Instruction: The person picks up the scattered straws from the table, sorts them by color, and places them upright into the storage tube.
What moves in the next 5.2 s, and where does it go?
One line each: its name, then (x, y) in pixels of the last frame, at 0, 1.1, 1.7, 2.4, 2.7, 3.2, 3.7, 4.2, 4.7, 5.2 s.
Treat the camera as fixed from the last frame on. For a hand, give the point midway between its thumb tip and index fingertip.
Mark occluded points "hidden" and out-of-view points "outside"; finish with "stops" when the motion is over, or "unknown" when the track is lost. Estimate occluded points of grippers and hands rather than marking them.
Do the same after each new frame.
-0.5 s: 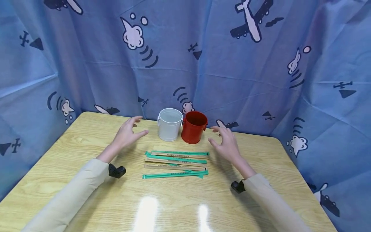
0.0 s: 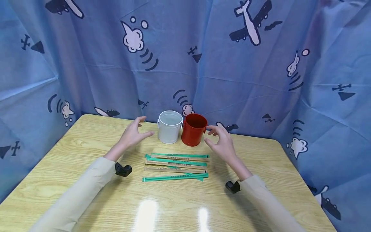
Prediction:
brown paper-wrapped straw: (180, 159) (180, 159) (180, 159) (180, 159) (180, 159) (181, 158) (184, 148) (186, 136) (186, 124) (190, 110)
left hand: (156, 124) (166, 122) (170, 124) stops
right hand: (211, 133) (190, 149) (184, 156) (183, 158) (183, 159) (185, 158) (188, 148) (189, 136) (190, 122) (195, 109)

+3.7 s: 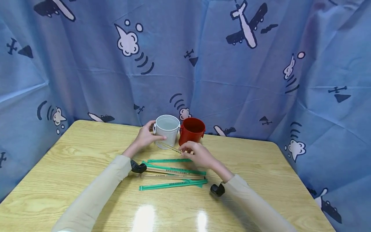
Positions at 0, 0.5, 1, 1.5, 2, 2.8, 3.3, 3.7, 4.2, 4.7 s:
brown paper-wrapped straw: (182, 153) (183, 140) (183, 129) (188, 114) (193, 104) (180, 115) (176, 118) stops
right hand: (186, 153) (187, 140) (187, 127) (193, 113) (198, 104) (186, 113) (184, 116) (183, 118) (181, 123) (179, 134)

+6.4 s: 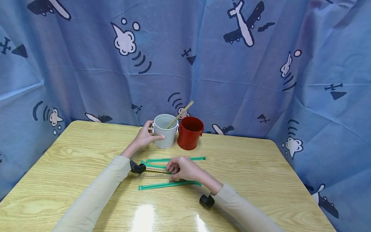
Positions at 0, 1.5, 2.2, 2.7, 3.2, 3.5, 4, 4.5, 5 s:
brown paper-wrapped straw: (172, 175) (180, 164) (178, 146) (178, 126) (181, 109) (179, 108) (175, 116) (175, 118) (176, 119)
right hand: (174, 175) (184, 164) (183, 146) (184, 126) (187, 109) (186, 107) (184, 113) (183, 117) (184, 120)

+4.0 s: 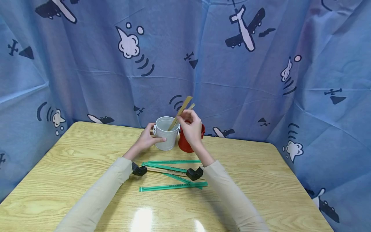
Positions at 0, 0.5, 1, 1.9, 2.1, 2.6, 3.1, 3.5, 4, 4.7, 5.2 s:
brown paper-wrapped straw: (174, 173) (174, 173) (174, 173) (174, 173) (174, 173) (174, 173) (175, 173) (175, 173) (176, 172) (180, 168) (182, 155)
right hand: (186, 115) (184, 119) (185, 122) (181, 135) (180, 141) (177, 159) (177, 168) (178, 172) (179, 171) (183, 167) (186, 156)

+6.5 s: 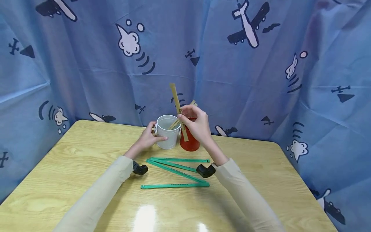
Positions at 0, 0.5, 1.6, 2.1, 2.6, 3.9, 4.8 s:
brown paper-wrapped straw: (180, 113) (184, 101) (181, 117) stops
left hand: (169, 130) (169, 130) (169, 130) (169, 130) (169, 130) (165, 136) (188, 171)
right hand: (185, 113) (189, 102) (188, 118) (189, 121) (196, 120) (203, 129) (203, 130)

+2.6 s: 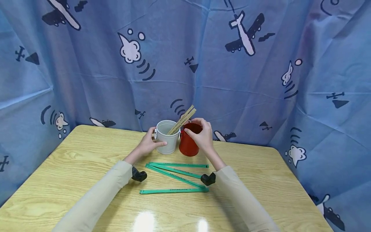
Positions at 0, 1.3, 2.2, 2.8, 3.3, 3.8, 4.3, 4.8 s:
green paper-wrapped straw: (174, 191) (174, 191) (174, 191) (174, 190) (174, 190) (172, 185) (173, 159) (180, 138)
left hand: (169, 135) (164, 140) (186, 175) (186, 190) (181, 189) (180, 185) (180, 160) (186, 139)
right hand: (195, 125) (201, 133) stops

